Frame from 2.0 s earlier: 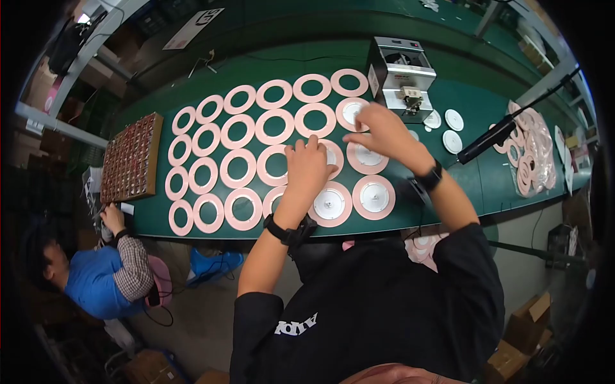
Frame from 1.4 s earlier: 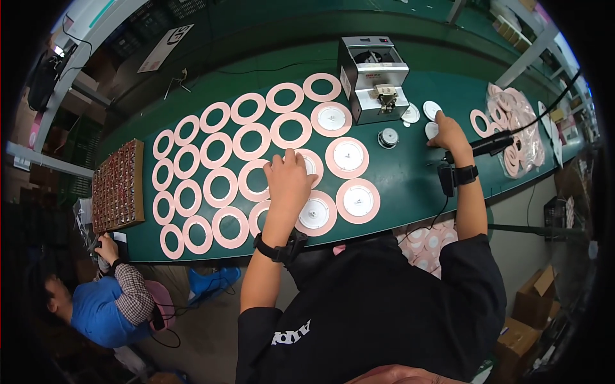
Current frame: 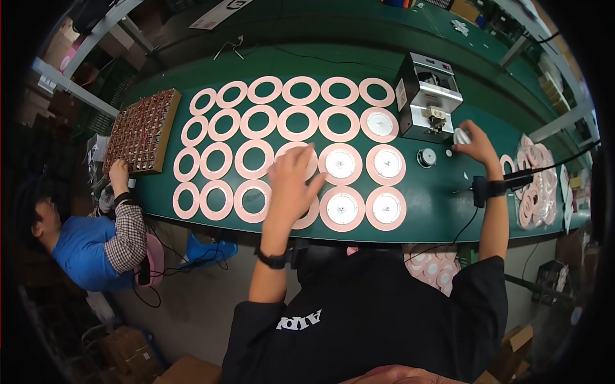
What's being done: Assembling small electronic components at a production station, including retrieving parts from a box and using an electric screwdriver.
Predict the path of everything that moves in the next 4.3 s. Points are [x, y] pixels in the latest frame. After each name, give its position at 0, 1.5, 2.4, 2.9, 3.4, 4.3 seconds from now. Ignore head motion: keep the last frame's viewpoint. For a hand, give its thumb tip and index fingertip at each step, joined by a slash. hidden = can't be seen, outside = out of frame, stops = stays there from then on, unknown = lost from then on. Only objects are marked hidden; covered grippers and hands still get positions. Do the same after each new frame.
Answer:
white plastic disc: [460, 137] [370, 88] stops
white plastic disc: [462, 136] [375, 84] [348, 84] [351, 86] [342, 86] [337, 88]
white plastic disc: [464, 134] [373, 81] [343, 79] [352, 70] [343, 78] [336, 84]
left hand: [326, 178]/[314, 148] [266, 207]/[263, 201] [265, 208]/[264, 202] unknown
right hand: [455, 147]/[461, 126] [382, 99]/[376, 78] [342, 89]/[346, 79] [352, 81]/[351, 64] [345, 96]/[340, 73] [343, 100]/[329, 79]

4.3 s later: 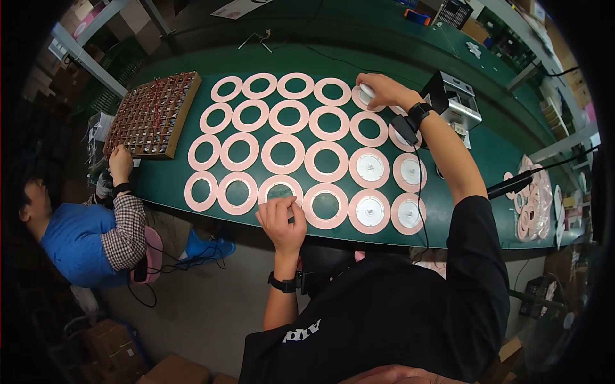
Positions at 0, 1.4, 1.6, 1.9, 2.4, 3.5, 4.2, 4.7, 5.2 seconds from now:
white plastic disc: [368, 90] [371, 129] [369, 127] [366, 127] [366, 127] hidden hidden hidden hidden
right hand: [371, 107]/[360, 85] [378, 144]/[373, 126] [378, 144]/[371, 126] [378, 141]/[370, 125] [375, 186]/[373, 172] outside outside [133, 306]/[130, 303] outside

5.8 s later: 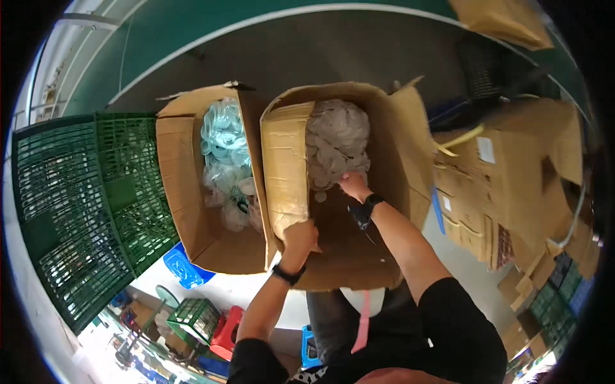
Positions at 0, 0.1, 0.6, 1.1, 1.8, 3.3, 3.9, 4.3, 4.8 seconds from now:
clear bag of white discs: [336, 149] [336, 149] [318, 147] [323, 145] [328, 205] [238, 327] outside outside outside
large open cardboard box: [346, 187] [344, 189] [315, 186] [320, 183] [338, 181] [338, 181] hidden hidden hidden
left hand: [316, 225]/[308, 228] [297, 234]/[291, 240] [239, 238]/[234, 243] [246, 233]/[240, 238] [231, 253]/[230, 252] [341, 363]/[342, 362] outside outside outside
right hand: [335, 182]/[341, 182] [323, 182]/[329, 179] [294, 177]/[287, 161] [300, 178]/[305, 180] [334, 212]/[344, 216] outside/[129, 381] outside outside outside

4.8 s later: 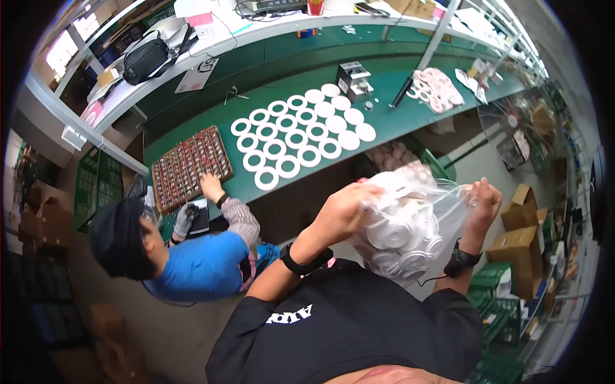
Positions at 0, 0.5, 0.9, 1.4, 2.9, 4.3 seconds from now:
clear bag of white discs: [406, 226] [404, 99] [403, 55] [390, 50] [385, 69] [381, 65]
left hand: [369, 209]/[379, 198] [387, 69]/[378, 72] [380, 25]/[379, 34] [379, 25]/[380, 32] [375, 55]/[373, 52] [357, 181]/[352, 182]
right hand: [485, 179]/[477, 201] [449, 42]/[447, 52] [438, 10]/[434, 12] [427, 22]/[425, 27] [407, 50]/[404, 53] [395, 90]/[401, 87]

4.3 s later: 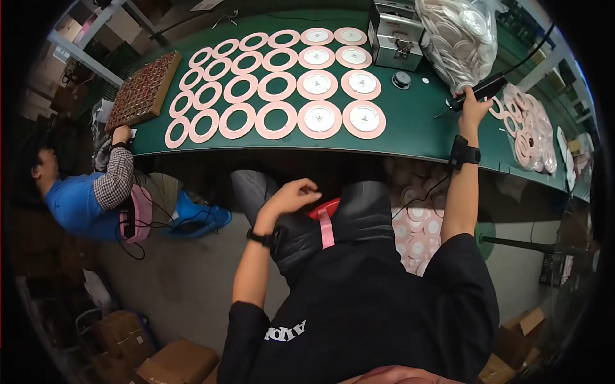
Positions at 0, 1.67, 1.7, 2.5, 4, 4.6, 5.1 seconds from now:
black electric screwdriver: [478, 94] [479, 83] [485, 82] [448, 41] [435, 14] [435, 64] [428, 47]
pink ring with white center: [364, 119] [359, 126] [361, 126] [378, 130] [387, 124] stops
left hand: [318, 196]/[315, 192] [371, 143]/[368, 123] [371, 141]/[368, 122] [386, 149]/[387, 129] [390, 143]/[391, 126] unknown
right hand: [467, 82]/[482, 87] [478, 80]/[483, 77] [486, 80]/[487, 76] [430, 46]/[433, 29] [418, 17]/[421, 11] [410, 66]/[416, 56] [410, 51]/[414, 40]

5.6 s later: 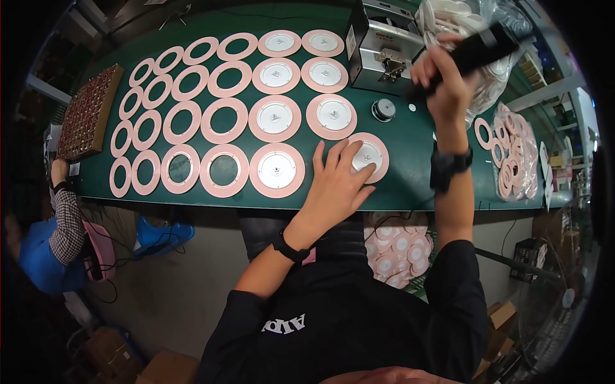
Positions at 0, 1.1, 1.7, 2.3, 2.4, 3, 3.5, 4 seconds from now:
clear bag of white discs: [468, 48] [468, 48] [468, 48] [468, 48] [468, 48] [468, 48] [468, 48] [453, 55]
black electric screwdriver: [466, 60] [461, 74] [464, 115] [434, 105] [435, 106] [478, 131] [479, 158] [479, 158]
left hand: [368, 190]/[371, 170] [369, 185]/[373, 167] [371, 192]/[374, 172] [368, 193]/[374, 170] [369, 194]/[375, 171] [394, 265]/[410, 250] [273, 228]/[278, 222] [271, 199]/[275, 191]
right hand: [430, 47]/[434, 35] [427, 60]/[435, 43] [430, 103]/[439, 80] [396, 108]/[409, 97] [396, 108]/[409, 98] [457, 127]/[462, 110] [491, 140]/[512, 133] outside/[481, 2]

